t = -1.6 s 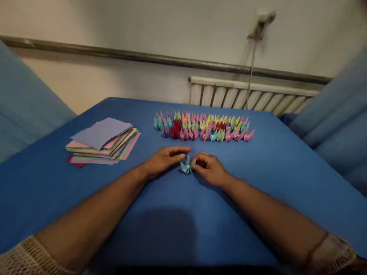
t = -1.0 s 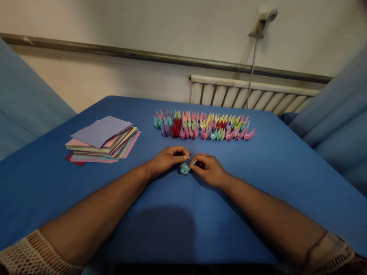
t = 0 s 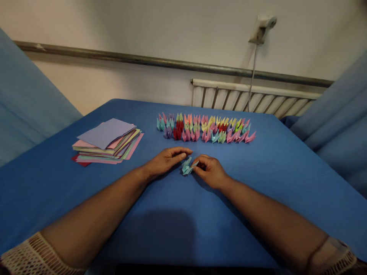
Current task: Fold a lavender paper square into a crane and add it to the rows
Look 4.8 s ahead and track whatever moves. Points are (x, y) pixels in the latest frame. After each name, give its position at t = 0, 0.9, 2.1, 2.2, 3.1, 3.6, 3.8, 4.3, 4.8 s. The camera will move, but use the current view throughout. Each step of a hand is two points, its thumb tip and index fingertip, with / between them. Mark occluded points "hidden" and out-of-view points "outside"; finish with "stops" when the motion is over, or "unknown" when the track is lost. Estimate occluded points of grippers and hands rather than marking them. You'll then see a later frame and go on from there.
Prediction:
light blue paper crane: (187, 167) (190, 167) (157, 134) stops
left hand: (188, 157)/(192, 154) (186, 167)/(186, 168) (153, 134)/(153, 134) (154, 135)/(154, 134) (153, 135)/(155, 136) (152, 135)/(152, 132) (150, 134)/(149, 130) (125, 139)/(118, 140) (116, 134)/(113, 137)
right hand: (193, 167)/(192, 170) (194, 175)/(195, 166) (195, 171)/(192, 168) stops

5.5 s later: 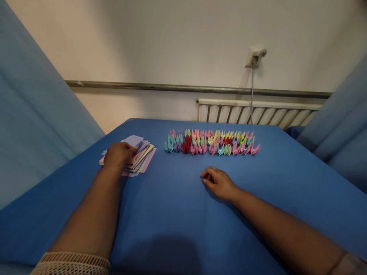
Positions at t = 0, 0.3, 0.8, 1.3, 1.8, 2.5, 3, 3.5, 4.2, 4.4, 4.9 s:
lavender paper square: (127, 144) (128, 129) (206, 172) (203, 170) (205, 166) (204, 168) (200, 188) (211, 186) (206, 176) stops
left hand: (138, 149)/(133, 154) (127, 134)/(125, 133) (198, 167)/(194, 161) (196, 164)/(191, 159) (196, 160)/(193, 160) (200, 167)/(198, 159) (197, 177)/(197, 162) (202, 199)/(213, 189) (196, 179)/(195, 169) (198, 182)/(202, 176) (201, 186)/(201, 186)
right hand: (206, 181)/(202, 179) (204, 181)/(202, 179) (227, 151)/(210, 159) (208, 167)/(207, 161) (215, 158)/(212, 159) (220, 156)/(214, 164) (212, 171)/(209, 165) (224, 177)/(217, 173) (217, 183)/(215, 172) (217, 178)/(217, 169) (215, 173)/(216, 170)

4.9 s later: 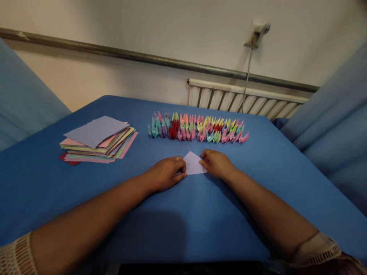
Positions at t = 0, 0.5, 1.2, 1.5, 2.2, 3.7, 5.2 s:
lavender paper square: (193, 163) (190, 164) (187, 159) (188, 159) (185, 155) stops
left hand: (186, 175)/(186, 175) (185, 168)/(185, 153) (185, 158)/(184, 162) (184, 157)/(179, 166) (180, 161)/(180, 156) (195, 191)/(189, 162) (192, 178)/(184, 154)
right hand: (201, 162)/(202, 159) (196, 166)/(200, 164) (194, 160)/(198, 167) (195, 160)/(197, 166) (198, 157)/(197, 152) (200, 175)/(196, 172) (184, 173)/(189, 154)

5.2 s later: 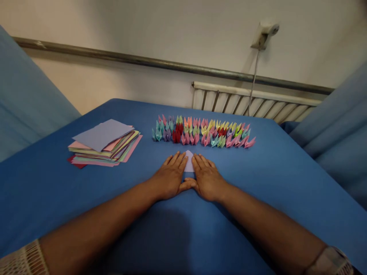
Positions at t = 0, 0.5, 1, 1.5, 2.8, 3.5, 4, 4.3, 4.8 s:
lavender paper square: (189, 162) (188, 162) (187, 167) (193, 174) (191, 163) (190, 161) (192, 164) (190, 163) (187, 161)
left hand: (195, 184)/(188, 158) (182, 169)/(179, 147) (181, 169)/(184, 157) (179, 177)/(182, 182) (179, 176)/(181, 173) (193, 195)/(194, 169) (186, 175)/(187, 167) (182, 172)/(184, 167) (185, 167)/(183, 156)
right hand: (188, 178)/(193, 158) (197, 171)/(198, 163) (195, 171)/(191, 160) (199, 164)/(197, 152) (206, 169)/(201, 168) (197, 172)/(195, 168) (199, 170)/(206, 165) (203, 169)/(204, 167) (201, 170)/(199, 156)

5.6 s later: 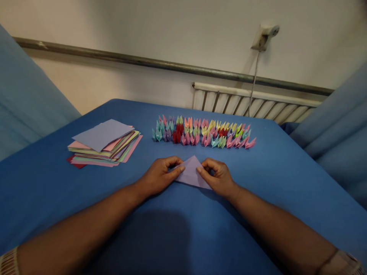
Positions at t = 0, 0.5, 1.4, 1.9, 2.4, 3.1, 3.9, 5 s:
lavender paper square: (192, 172) (191, 164) (189, 160) (181, 159) (195, 165) (183, 164) (188, 164) (186, 159)
left hand: (184, 168)/(185, 171) (180, 166)/(181, 162) (190, 188)/(184, 163) (201, 185)/(199, 160) (197, 185)/(194, 160) (179, 193)/(167, 172) (180, 169)/(181, 159) (178, 156)/(172, 158)
right hand: (198, 170)/(201, 175) (200, 167)/(196, 157) (186, 191)/(183, 170) (185, 190)/(183, 168) (208, 193)/(212, 174) (192, 173)/(188, 167) (201, 160)/(199, 154) (200, 157)/(204, 145)

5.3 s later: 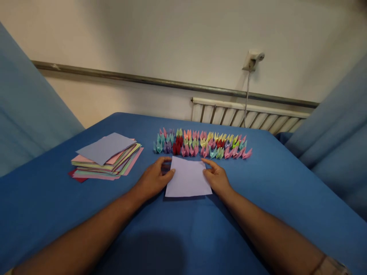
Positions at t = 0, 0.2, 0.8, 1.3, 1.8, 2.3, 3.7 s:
lavender paper square: (188, 178) (194, 185) (193, 177) (187, 174) (191, 172) (190, 177) (192, 176)
left hand: (177, 171)/(173, 162) (186, 218)/(191, 174) (180, 181)/(182, 170) (178, 182)/(177, 163) (203, 211)/(199, 177) (192, 207)/(182, 176) (192, 202)/(184, 172)
right hand: (203, 172)/(201, 161) (204, 173)/(200, 171) (218, 160)/(214, 157) (191, 193)/(187, 178) (186, 204)/(184, 182) (190, 194)/(201, 171) (197, 181)/(201, 166)

